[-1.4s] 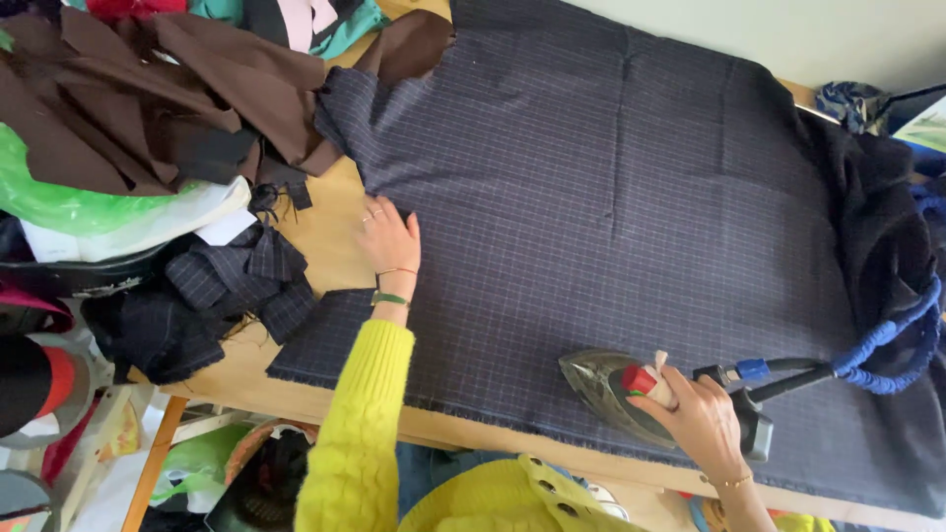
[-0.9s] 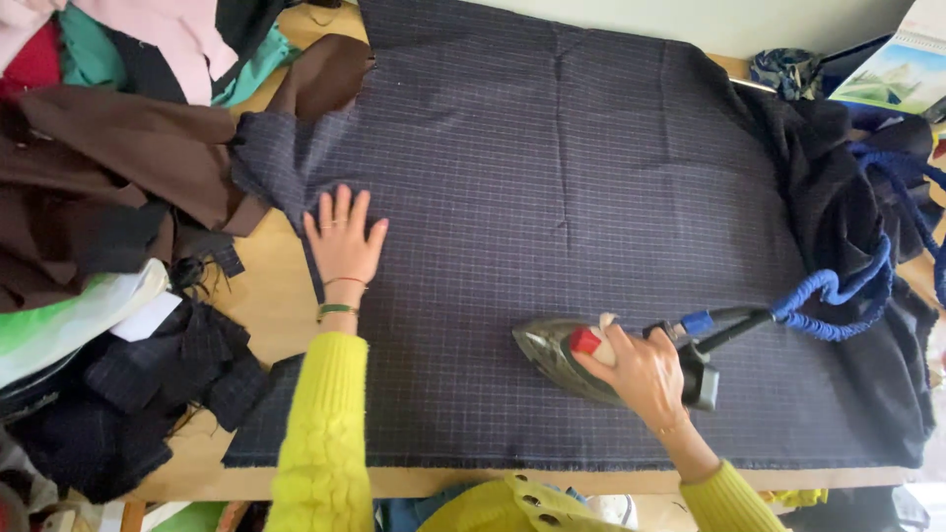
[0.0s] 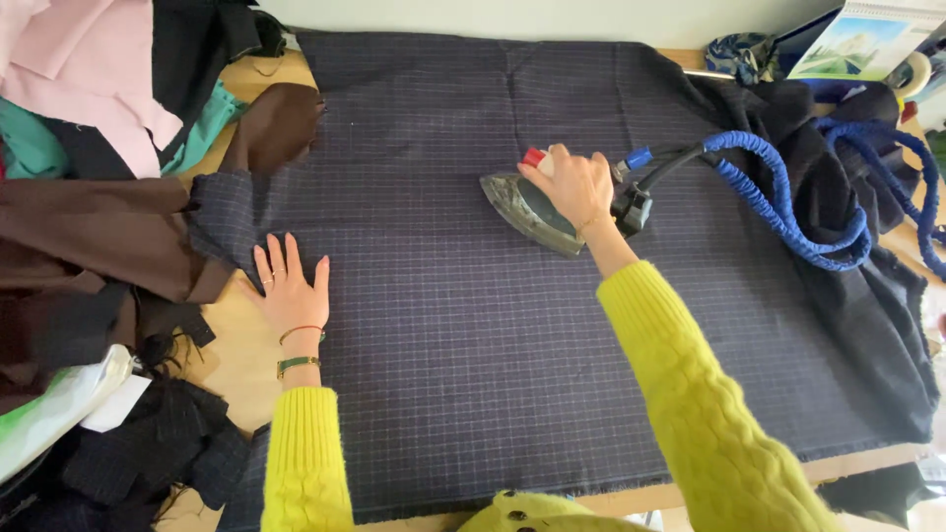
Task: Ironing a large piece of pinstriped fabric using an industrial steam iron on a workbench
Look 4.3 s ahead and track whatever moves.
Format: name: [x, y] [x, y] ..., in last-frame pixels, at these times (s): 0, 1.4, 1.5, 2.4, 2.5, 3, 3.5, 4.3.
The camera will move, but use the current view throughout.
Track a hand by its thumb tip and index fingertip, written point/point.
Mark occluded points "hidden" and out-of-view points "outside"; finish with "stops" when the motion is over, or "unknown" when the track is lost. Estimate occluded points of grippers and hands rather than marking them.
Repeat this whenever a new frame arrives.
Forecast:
steam iron with red handle: [559, 210] [560, 190] [561, 193] [632, 423] [633, 437] [540, 475] [408, 477] [440, 489]
dark pinstriped fabric scraps: [155, 451] [155, 451] [155, 451] [155, 451] [155, 451] [155, 451] [155, 451] [141, 467]
left hand: [326, 260]/[289, 238] [325, 261]/[288, 239] [325, 261]/[289, 239] [428, 446]/[400, 409] [398, 453]/[367, 421] [332, 472]/[292, 449] [277, 493]/[228, 488] [125, 507]/[91, 496]
right hand: [517, 171]/[553, 157] [528, 138]/[570, 129] [528, 141]/[567, 140] [596, 443]/[623, 400] [598, 461]/[627, 419] [492, 508]/[522, 467] [345, 510]/[372, 456] [396, 524]/[413, 469]

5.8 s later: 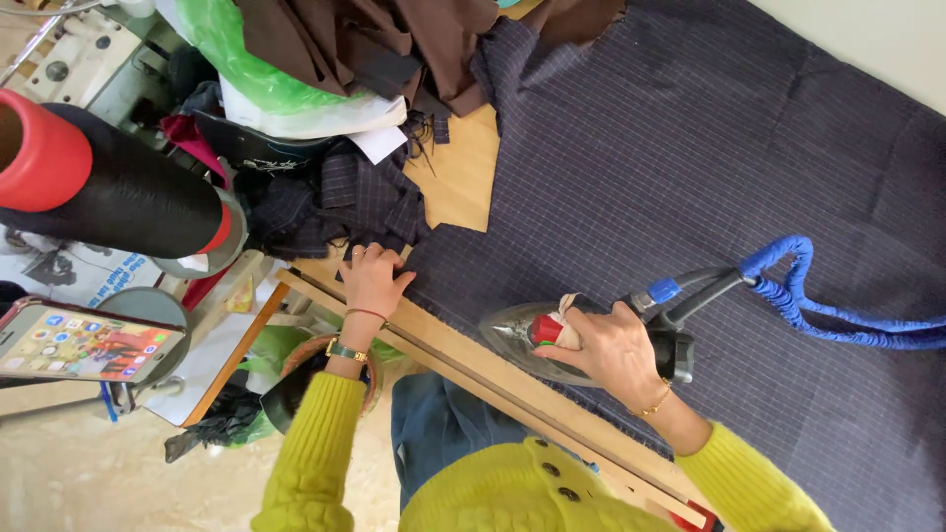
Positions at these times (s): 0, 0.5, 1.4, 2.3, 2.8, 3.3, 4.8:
steam iron with red handle: [579, 343] [568, 332] [504, 283] [538, 336] [597, 302] [561, 216] [623, 212]
dark pinstriped fabric scraps: [358, 210] [358, 206] [333, 189] [337, 201] stops
left hand: [411, 276]/[396, 268] [401, 275]/[382, 265] [372, 246]/[362, 219] [431, 283]/[423, 260] [488, 310]/[467, 273] [484, 311]/[464, 274] [544, 317]/[531, 271]
right hand: [539, 350]/[570, 328] [516, 342]/[549, 314] [448, 284]/[483, 248] [481, 346]/[510, 305] [543, 300]/[582, 274] [515, 199]/[548, 165] [581, 188]/[617, 167]

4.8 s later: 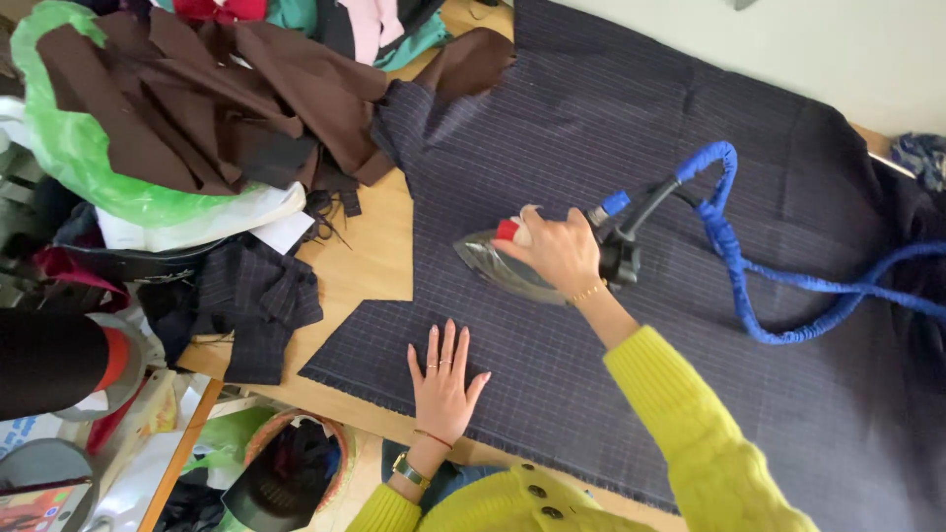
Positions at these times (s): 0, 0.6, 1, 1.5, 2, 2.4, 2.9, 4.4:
steam iron with red handle: [542, 260] [514, 215] [538, 268] [550, 301] [557, 275] [550, 231] [530, 161] [540, 228]
large navy pinstriped fabric: [643, 273] [643, 273] [643, 273] [643, 273] [626, 233] [627, 222] [623, 220] [620, 212]
left hand: [489, 374]/[466, 331] [391, 201]/[382, 165] [355, 123]/[348, 126] [298, 73]/[214, 37] [469, 197]/[468, 183] [434, 148]/[421, 124] [371, 173]/[336, 152] [307, 60]/[304, 57]
right hand: [497, 243]/[528, 217] [468, 201]/[498, 167] [489, 273]/[518, 239] [502, 312]/[542, 285] [510, 276]/[548, 256] [503, 219]/[539, 199] [488, 136]/[523, 120] [498, 222]/[532, 202]

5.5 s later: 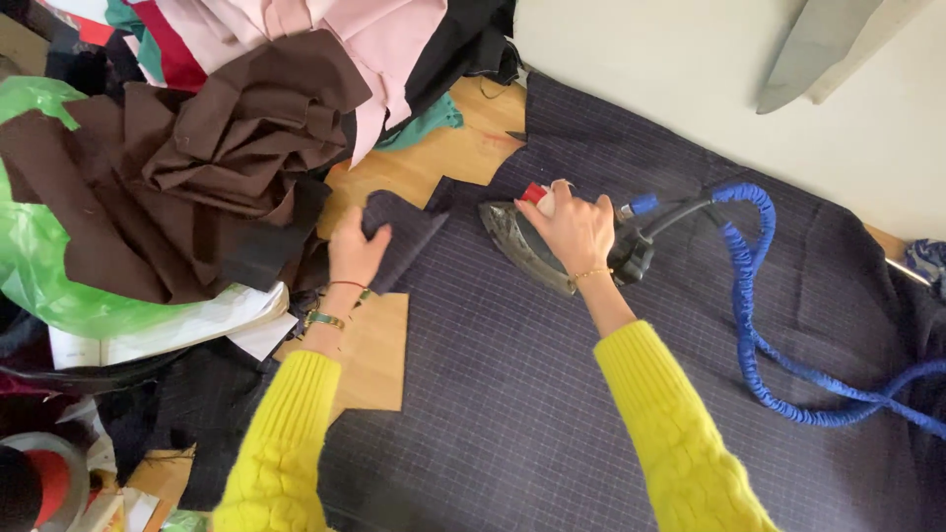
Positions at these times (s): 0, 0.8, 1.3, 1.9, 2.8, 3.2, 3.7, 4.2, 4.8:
steam iron with red handle: [559, 244] [536, 294] [478, 283] [469, 219] [493, 252] [551, 396] [608, 335] [655, 311] [703, 448]
large navy pinstriped fabric: [643, 332] [639, 334] [633, 362] stops
left hand: [387, 227]/[367, 224] [396, 242]/[392, 222] [379, 238]/[378, 222] [399, 245]/[394, 225] [387, 216]/[387, 192] [396, 226]/[386, 198] [485, 286]/[473, 248] [484, 285]/[474, 246] [555, 351]/[553, 307]
right hand: [520, 206]/[557, 193] [484, 280]/[522, 250] [429, 261]/[471, 236] [421, 185]/[463, 179] [447, 224]/[482, 210] [500, 392]/[540, 351] [569, 312]/[606, 293] [626, 288]/[653, 263] [664, 423]/[705, 421]

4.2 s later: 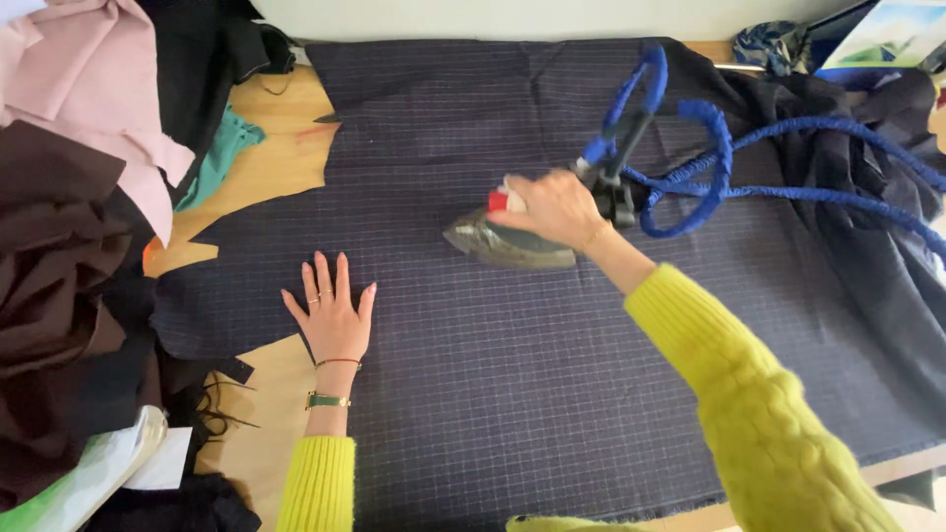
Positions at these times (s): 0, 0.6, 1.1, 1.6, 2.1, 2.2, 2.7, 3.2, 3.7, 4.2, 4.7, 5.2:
steam iron with red handle: [532, 229] [619, 332] [593, 199] [594, 239] [641, 375] [645, 386] [654, 331] [654, 399] [649, 346] [671, 384] [665, 372] [605, 214]
left hand: [373, 287]/[343, 256] [468, 312]/[446, 273] [465, 316]/[446, 276] [466, 319]/[445, 281] [570, 490]/[560, 439] [570, 501]/[565, 452] [570, 510]/[561, 462] [631, 510]/[615, 490] [669, 505]/[654, 490] [664, 512]/[648, 500] [661, 489]/[649, 482] [631, 427]/[616, 381]
right hand: [495, 223]/[510, 185] [583, 327]/[616, 305] [565, 172]/[592, 151] [567, 233]/[587, 195] [614, 390]/[639, 351] [617, 401]/[647, 362] [630, 326]/[667, 310] [631, 426]/[659, 374] [623, 367]/[658, 320] [652, 416]/[673, 365] [633, 383]/[672, 342] [575, 178]/[612, 171]

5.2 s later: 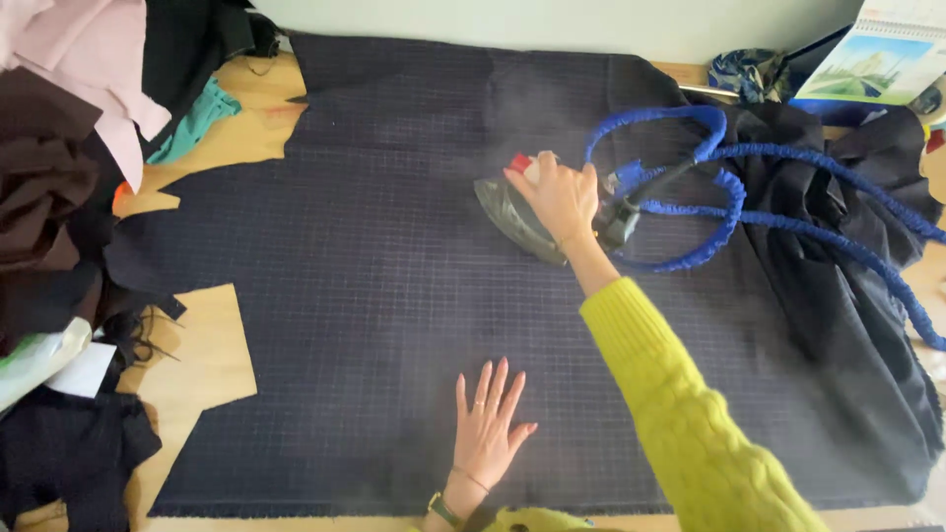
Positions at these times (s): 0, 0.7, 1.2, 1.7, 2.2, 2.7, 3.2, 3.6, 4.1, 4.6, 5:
steam iron with red handle: [547, 216] [558, 244] [590, 357] [601, 357] [601, 357] [601, 357] [601, 357] [601, 357] [601, 357] [593, 360] [628, 372]
blue steam hose: [717, 163] [717, 163] [717, 163] [741, 207] [704, 181] [730, 96] [711, 130] stops
left hand: [535, 424]/[522, 374] [531, 418]/[529, 398] [531, 447]/[528, 435] [524, 440]/[518, 434] [522, 424]/[523, 421] [521, 428]/[522, 424] [533, 424]/[527, 412] [523, 432]/[516, 419] [522, 455]/[524, 416] [532, 510]/[548, 473] outside/[538, 504]
right hand: [506, 173]/[546, 171] [518, 215]/[554, 206] [569, 339]/[594, 305] [732, 240]/[726, 187] [695, 198]/[685, 167] [867, 42]/[877, 18] [761, 178]/[752, 171] [772, 273]/[776, 250] [838, 296]/[828, 283] [554, 350]/[587, 308] [596, 368]/[625, 344]

